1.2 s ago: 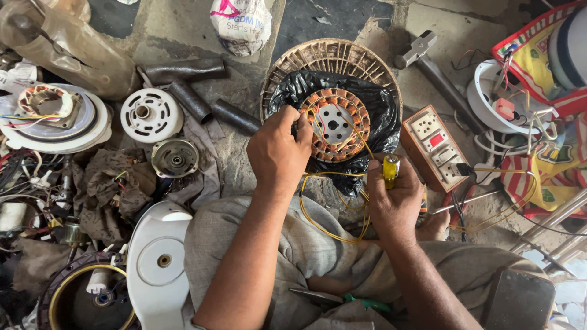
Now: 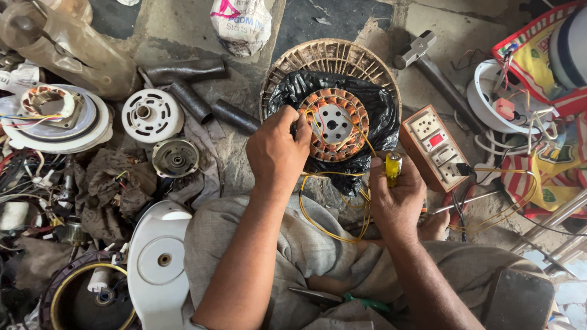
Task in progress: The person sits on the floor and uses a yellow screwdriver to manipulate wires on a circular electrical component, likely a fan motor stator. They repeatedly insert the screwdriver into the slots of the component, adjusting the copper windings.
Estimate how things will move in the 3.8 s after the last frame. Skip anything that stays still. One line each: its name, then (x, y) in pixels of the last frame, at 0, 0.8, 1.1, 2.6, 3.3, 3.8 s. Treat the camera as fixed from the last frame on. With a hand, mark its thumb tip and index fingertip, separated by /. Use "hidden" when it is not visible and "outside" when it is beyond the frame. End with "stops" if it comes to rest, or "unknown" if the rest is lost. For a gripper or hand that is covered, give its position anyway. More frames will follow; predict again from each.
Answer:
left hand: (305, 117)/(294, 124) (293, 107)/(287, 106) stops

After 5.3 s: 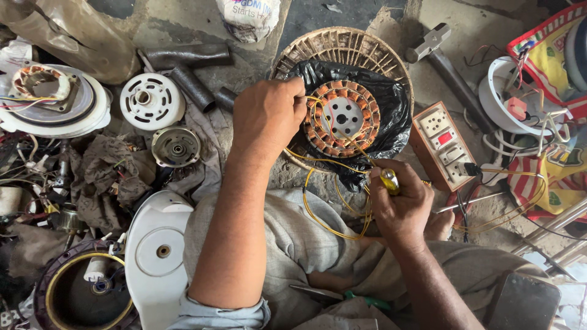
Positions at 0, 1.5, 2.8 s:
yellow screwdriver: (389, 181) (381, 183) (373, 243)
left hand: (303, 97)/(297, 98) (306, 98)/(300, 99) (282, 185)/(275, 183)
right hand: (377, 171)/(378, 164) (371, 175)/(374, 167) (362, 241)/(370, 230)

